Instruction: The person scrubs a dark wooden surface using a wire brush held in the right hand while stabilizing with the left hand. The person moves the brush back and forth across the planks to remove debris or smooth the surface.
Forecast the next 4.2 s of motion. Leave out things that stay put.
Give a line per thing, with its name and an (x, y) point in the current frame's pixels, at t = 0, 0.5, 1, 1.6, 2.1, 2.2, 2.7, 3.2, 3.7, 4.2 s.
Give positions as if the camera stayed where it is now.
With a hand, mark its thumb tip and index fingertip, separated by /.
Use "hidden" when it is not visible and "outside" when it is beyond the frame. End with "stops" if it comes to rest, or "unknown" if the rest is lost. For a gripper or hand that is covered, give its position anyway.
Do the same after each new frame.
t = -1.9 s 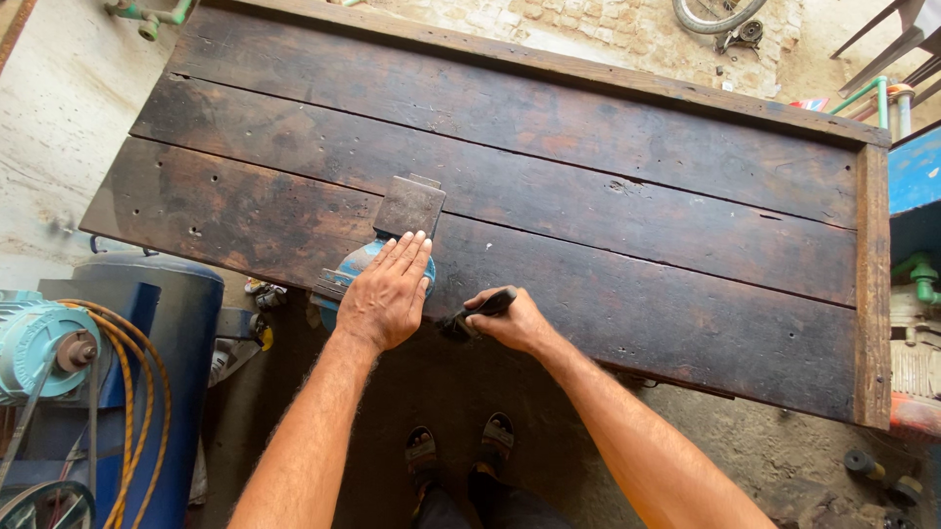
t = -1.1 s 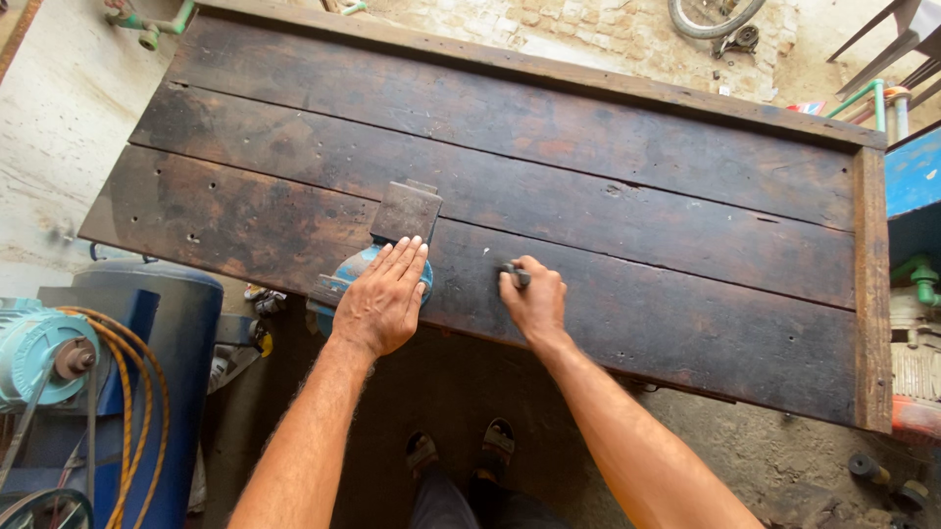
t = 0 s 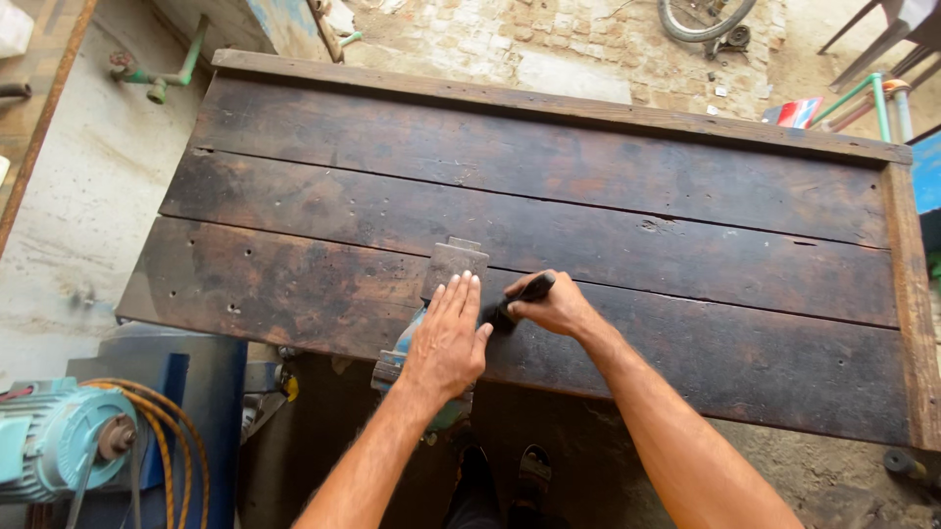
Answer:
black-handled brush: (520, 298) (519, 250) (507, 263) (508, 242) (521, 221) (508, 218) (512, 211) (532, 181) (502, 194) (512, 178)
left hand: (486, 327)/(471, 278) (477, 285)/(474, 244) (456, 261)/(459, 228) (457, 256)/(459, 226) (458, 231)/(444, 197) (460, 226)/(445, 195) (459, 212)/(443, 182) (476, 204)/(453, 172) (476, 202)/(459, 167) (470, 199)/(454, 162)
right hand: (510, 306)/(506, 292) (504, 256)/(507, 238) (498, 257)/(506, 245) (489, 239)/(496, 227) (512, 218)/(517, 207) (493, 216)/(499, 204) (501, 209)/(507, 199) (522, 181)/(529, 169) (488, 194)/(492, 180) (504, 178)/(510, 172)

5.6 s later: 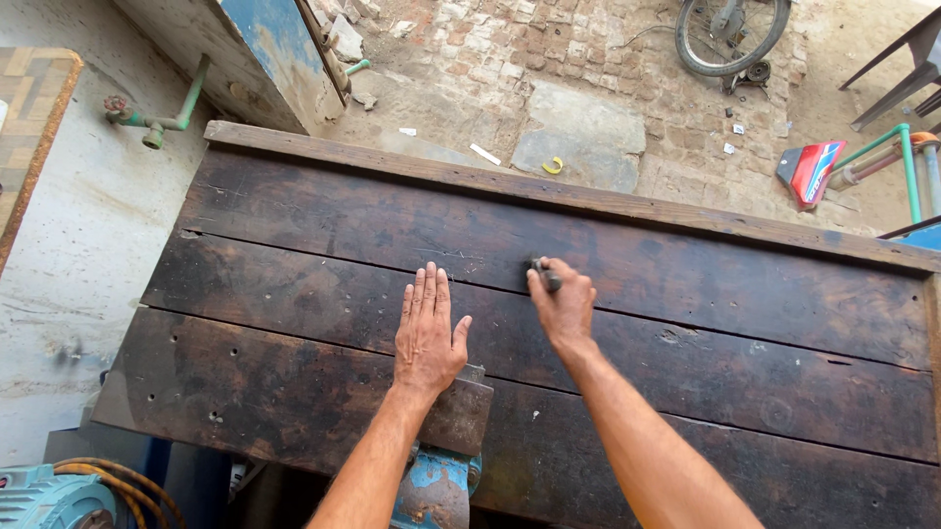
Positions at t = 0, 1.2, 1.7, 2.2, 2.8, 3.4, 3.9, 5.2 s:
black-handled brush: (543, 273) (491, 273) (496, 302) (481, 337) (478, 334) (474, 324) (432, 319) (428, 327)
left hand: (467, 318)/(436, 272) (461, 301)/(435, 263) (450, 300)/(421, 262) (434, 326)/(413, 285) (408, 338)/(390, 297) (395, 345)/(381, 302) (349, 341)/(342, 295) (312, 320)/(318, 274)
right hand: (531, 273)/(540, 260) (479, 271)/(486, 255) (488, 303)/(491, 289) (469, 336)/(472, 327) (473, 338)/(478, 335) (468, 340)/(468, 323) (424, 323)/(430, 313) (414, 324)/(428, 315)

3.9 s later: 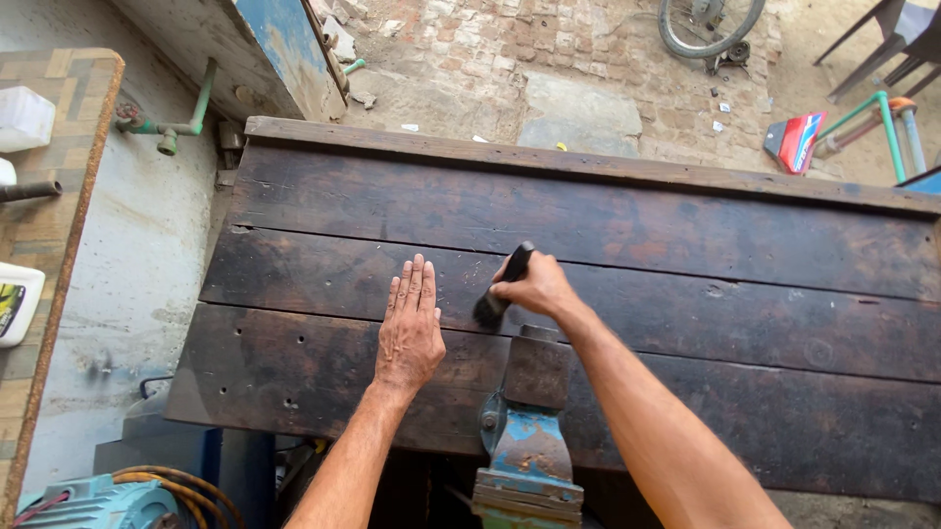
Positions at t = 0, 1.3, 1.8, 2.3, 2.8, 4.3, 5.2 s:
black-handled brush: (503, 285) (502, 291) (461, 298) (454, 295) (508, 274) (540, 243) (520, 225)
left hand: (434, 308)/(425, 264) (396, 291)/(401, 245) (395, 286)/(401, 243) (409, 284)/(413, 239) (422, 279)/(423, 235) (402, 219)/(413, 178) (403, 206)/(415, 167)
right hand: (496, 289)/(499, 280) (488, 290)/(499, 281) (447, 301)/(454, 287) (446, 299)/(451, 280) (497, 280)/(505, 265) (528, 238)/(544, 237) (511, 219)/(524, 222)

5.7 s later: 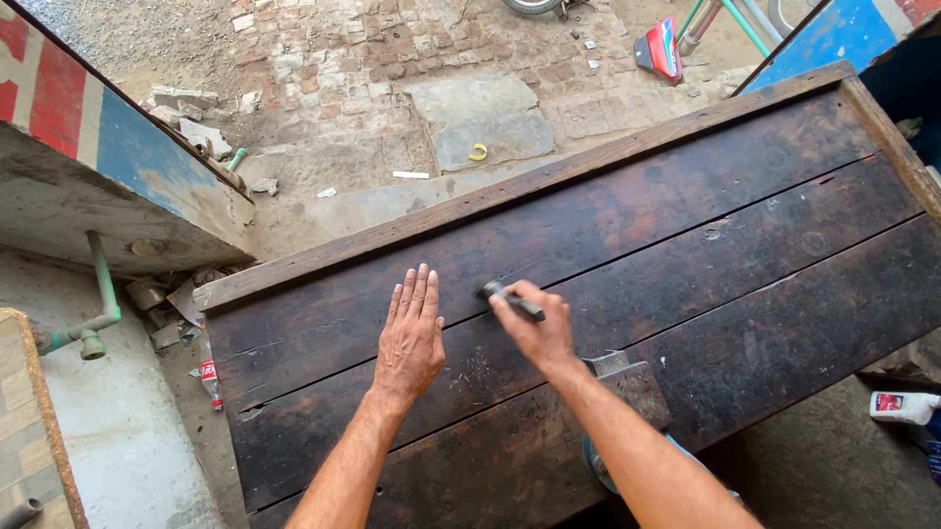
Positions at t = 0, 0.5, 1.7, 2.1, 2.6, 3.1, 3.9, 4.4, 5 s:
black-handled brush: (510, 300) (489, 296) (547, 215) (480, 239) (512, 227) (445, 251) (501, 223) (472, 231) (425, 256)
left hand: (435, 318)/(430, 276) (428, 312)/(422, 270) (416, 298)/(408, 259) (412, 298)/(403, 258) (394, 307)/(383, 268) (391, 309)/(380, 270) (393, 301)/(381, 263) (390, 295)/(378, 257) (379, 303)/(365, 265)
right hand: (500, 297)/(504, 295) (477, 290)/(485, 291) (544, 216)/(550, 210) (474, 244)/(476, 234) (509, 227)/(515, 222) (440, 250)/(448, 246) (493, 215)/(504, 207) (463, 226)/(469, 212) (414, 254)/(419, 241)

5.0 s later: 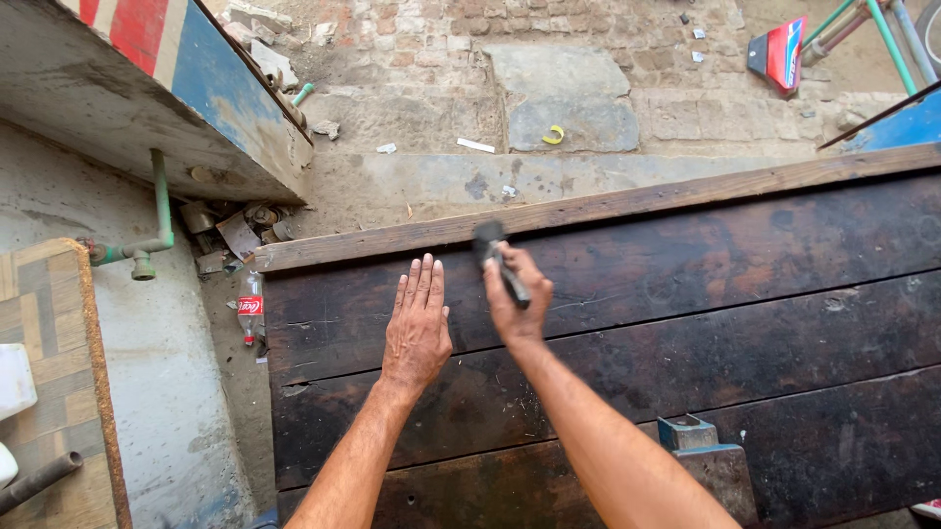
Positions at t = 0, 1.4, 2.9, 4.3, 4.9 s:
black-handled brush: (501, 264) (602, 336) (629, 437) (607, 400) (544, 372)
left hand: (442, 307)/(434, 262) (434, 370)/(420, 321) outside/(491, 490) (438, 412)/(441, 362) (465, 393)/(460, 344)
right hand: (490, 261)/(497, 246) (588, 334)/(601, 314) (622, 447)/(625, 423) (598, 405)/(607, 381) (536, 369)/(542, 352)

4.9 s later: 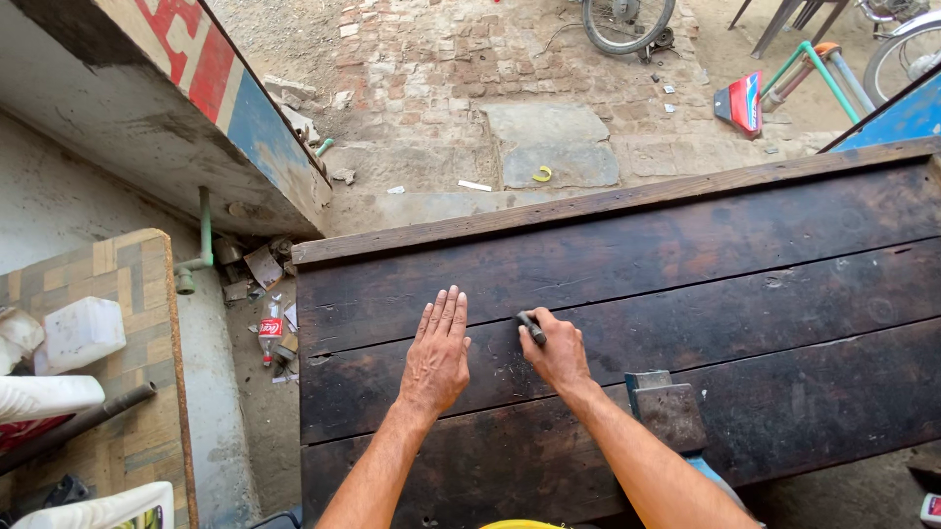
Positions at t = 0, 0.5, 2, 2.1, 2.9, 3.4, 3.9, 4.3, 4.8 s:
black-handled brush: (531, 328) (557, 298) (552, 297) (531, 305) (558, 273) (484, 296) (478, 325) (493, 304) (507, 316)
left hand: (465, 338)/(460, 297) (461, 332)/(455, 293) (439, 334)/(431, 297) (439, 334)/(431, 297) (431, 332)/(409, 297) (423, 333)/(399, 299) (428, 340)/(403, 306) (427, 348)/(399, 314) (418, 361)/(391, 327)
right hand: (524, 325)/(529, 313) (551, 295)/(556, 282) (548, 294)/(552, 282) (525, 303)/(529, 290) (549, 273)/(557, 259) (476, 297)/(478, 280) (470, 321)/(472, 310) (485, 306)/(487, 290) (498, 313)/(503, 300)

